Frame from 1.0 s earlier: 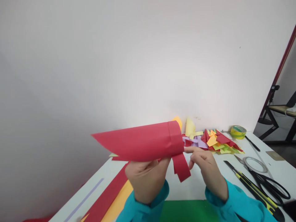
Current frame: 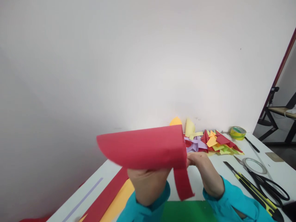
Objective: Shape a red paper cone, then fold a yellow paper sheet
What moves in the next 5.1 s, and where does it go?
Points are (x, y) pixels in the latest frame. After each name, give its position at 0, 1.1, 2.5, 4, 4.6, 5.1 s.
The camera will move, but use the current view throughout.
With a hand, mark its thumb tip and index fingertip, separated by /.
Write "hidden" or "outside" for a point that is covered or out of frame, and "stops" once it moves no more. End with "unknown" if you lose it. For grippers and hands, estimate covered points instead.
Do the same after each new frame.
red paper cone with curled strips: hidden hidden (173, 137) (170, 133) (178, 137) (163, 131)

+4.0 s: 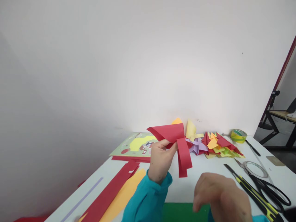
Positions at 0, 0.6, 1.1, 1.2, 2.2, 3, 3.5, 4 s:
red paper cone with curled strips: (171, 134) (180, 137) (165, 131) (170, 133) (168, 145) (172, 145) (170, 134) (191, 146)
left hand: (185, 142)/(183, 136) (189, 148)/(193, 155) (180, 141)/(179, 138) (183, 142)/(180, 136) (180, 152)/(184, 147) (192, 163)/(185, 143) (179, 143)/(178, 140) (185, 141)/(190, 138)
right hand: (218, 187)/(190, 202) (201, 152)/(187, 154) unknown

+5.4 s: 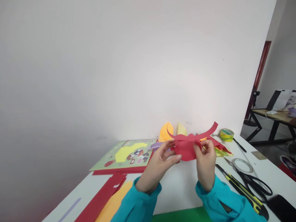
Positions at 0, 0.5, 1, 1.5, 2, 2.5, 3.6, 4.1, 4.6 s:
red paper cone with curled strips: (186, 147) (185, 147) (185, 147) (180, 138) (182, 161) (183, 167) (185, 159) (173, 153) (181, 157)
left hand: (182, 154)/(177, 141) (182, 152)/(178, 142) (182, 152)/(178, 142) (178, 149)/(172, 138) unknown
right hand: (195, 142)/(199, 146) (192, 144)/(198, 147) (193, 144)/(198, 146) (187, 144)/(190, 138) (183, 165)/(185, 166) (183, 169)/(181, 177) (186, 172)/(186, 181) (192, 161)/(191, 174) (185, 174)/(173, 180)

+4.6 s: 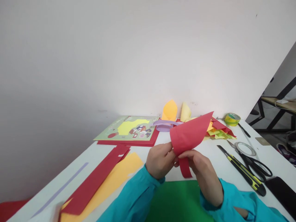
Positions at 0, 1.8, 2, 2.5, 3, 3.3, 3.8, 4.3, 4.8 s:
red paper cone with curled strips: (189, 136) (186, 138) (185, 139) (185, 136) (187, 137) (181, 134) (181, 126) (190, 127) (183, 144)
left hand: (177, 150)/(177, 155) (181, 152)/(190, 151) (179, 151)/(188, 151) (178, 149)/(190, 146) (180, 154)/(191, 152) (178, 149)/(187, 148) (181, 145)/(185, 147) (193, 155)/(191, 158) (194, 162)/(191, 161)
right hand: (195, 154)/(180, 158) (199, 149)/(181, 156) (193, 163)/(173, 167) (226, 151)/(200, 143) (202, 156)/(182, 159) (211, 221)/(173, 195) (187, 152)/(183, 146) (200, 142)/(197, 152) (190, 151)/(187, 160)

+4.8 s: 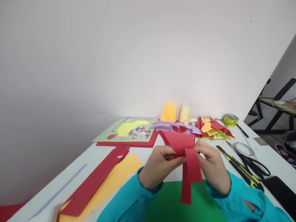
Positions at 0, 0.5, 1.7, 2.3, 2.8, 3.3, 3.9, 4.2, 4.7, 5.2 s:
red paper cone with curled strips: (182, 144) (169, 136) (160, 146) (170, 151) (169, 144) (169, 148) (166, 145) (170, 147) (157, 143) (171, 146)
left hand: (192, 160)/(190, 160) (182, 150)/(179, 151) unknown
right hand: (189, 150)/(186, 159) (193, 150)/(179, 162) (187, 153)/(184, 173) (192, 149)/(192, 167) (194, 153)/(184, 168) (188, 153)/(189, 173) (189, 157)/(177, 166) (188, 154)/(177, 171) (185, 156)/(178, 171) (190, 156)/(179, 173)

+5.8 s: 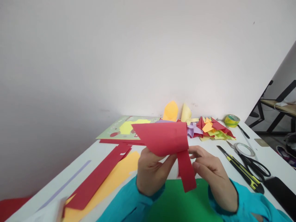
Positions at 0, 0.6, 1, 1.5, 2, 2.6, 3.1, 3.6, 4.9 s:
red paper cone with curled strips: (165, 139) (171, 145) (164, 138) (169, 144) (171, 141) (169, 143) (169, 143) (164, 132) (172, 138)
left hand: (176, 151)/(183, 143) (181, 159)/(192, 151) (175, 153)/(179, 142) (178, 159)/(185, 150) (182, 154)/(187, 146) (180, 156)/(188, 148) (178, 155)/(184, 146) (173, 142)/(180, 138) (183, 147)/(188, 144)
right hand: (192, 160)/(187, 182) (190, 153)/(178, 160) (195, 146)/(186, 169) (191, 148)/(180, 154) (196, 158)/(180, 166) (200, 152)/(185, 163) (192, 149)/(180, 161) (206, 143)/(196, 158) (237, 161)/(214, 151)

